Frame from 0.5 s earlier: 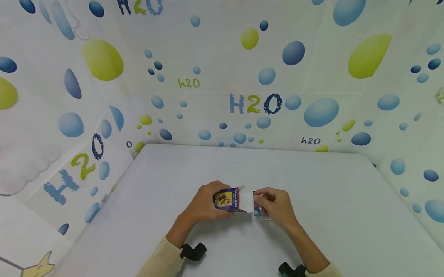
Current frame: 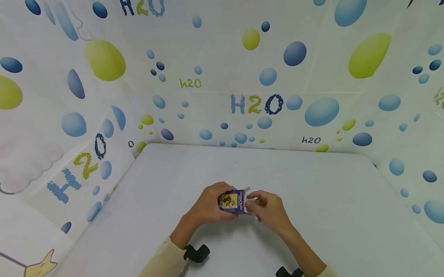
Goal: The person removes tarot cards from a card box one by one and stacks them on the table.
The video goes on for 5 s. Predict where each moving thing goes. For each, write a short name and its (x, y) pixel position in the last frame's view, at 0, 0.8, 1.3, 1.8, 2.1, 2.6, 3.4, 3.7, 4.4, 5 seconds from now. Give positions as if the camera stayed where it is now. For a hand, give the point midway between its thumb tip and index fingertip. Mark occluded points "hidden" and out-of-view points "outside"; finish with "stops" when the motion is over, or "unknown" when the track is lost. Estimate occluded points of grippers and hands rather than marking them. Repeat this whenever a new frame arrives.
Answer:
purple tarot card box: (231, 202) (233, 204) (232, 203) (231, 202) (230, 201) (229, 200) (227, 200) (227, 199) (224, 197) (222, 196)
right hand: (241, 202) (242, 204) (241, 204) (242, 202) (242, 199) (242, 197) (244, 198) (244, 198) (247, 198) (249, 197)

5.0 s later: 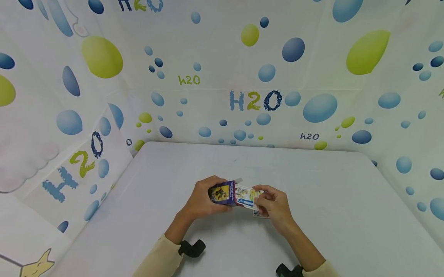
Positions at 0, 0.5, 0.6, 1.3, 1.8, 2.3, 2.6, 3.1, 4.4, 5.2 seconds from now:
white tarot card with blue-robed figure: (247, 197) (247, 196) (247, 197) (247, 195) (247, 194) (248, 193) (250, 194) (251, 198) (252, 208) (252, 199)
right hand: (249, 194) (249, 194) (249, 194) (251, 193) (252, 194) (253, 194) (253, 196) (252, 197) (246, 204) (251, 197)

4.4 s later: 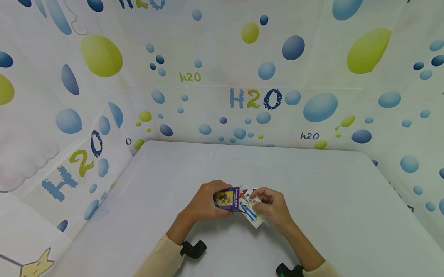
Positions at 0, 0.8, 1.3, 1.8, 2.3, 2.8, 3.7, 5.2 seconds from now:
white tarot card with blue-robed figure: (253, 206) (253, 197) (260, 193) (262, 196) (263, 197) (263, 198) (262, 201) (262, 203)
left hand: (229, 202) (225, 196) stops
right hand: (247, 202) (251, 195) (257, 192) (257, 193) (258, 194) (258, 194) (256, 200) (255, 198)

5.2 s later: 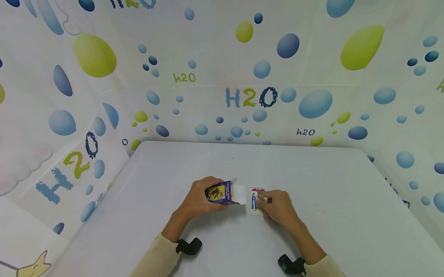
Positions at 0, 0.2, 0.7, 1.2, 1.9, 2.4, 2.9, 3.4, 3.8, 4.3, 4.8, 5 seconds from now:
purple tarot card box: (219, 192) (220, 193) (226, 196) (230, 198) (232, 201) (232, 200) (231, 199) (231, 198) (231, 197) stops
left hand: (222, 195) (223, 196) (228, 198) (232, 201) (234, 203) (234, 203) (233, 203) (233, 201) (233, 199) stops
right hand: (252, 197) (252, 195) (246, 192) (240, 196) (240, 198) (241, 199) (241, 197) (241, 193) (242, 193) (243, 192) stops

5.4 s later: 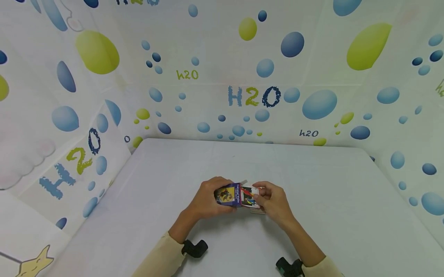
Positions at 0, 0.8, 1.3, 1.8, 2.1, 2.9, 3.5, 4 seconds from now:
purple tarot card box: (227, 195) (226, 193) (225, 193) (224, 190) (223, 189) (221, 187) (222, 188) (224, 191)
left hand: (230, 197) (230, 196) (228, 194) (228, 193) (226, 191) (224, 187) (225, 190) (227, 193)

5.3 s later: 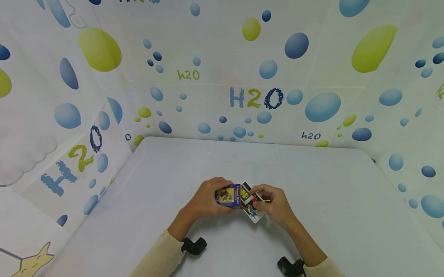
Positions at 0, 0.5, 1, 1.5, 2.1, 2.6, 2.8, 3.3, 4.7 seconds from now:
black tarot card with yellow and red picture: (253, 202) (251, 198) (255, 195) (260, 195) (261, 196) stops
right hand: (247, 199) (247, 196) (251, 194) (255, 194) (256, 195) (256, 197) (255, 198) (253, 199) (261, 191)

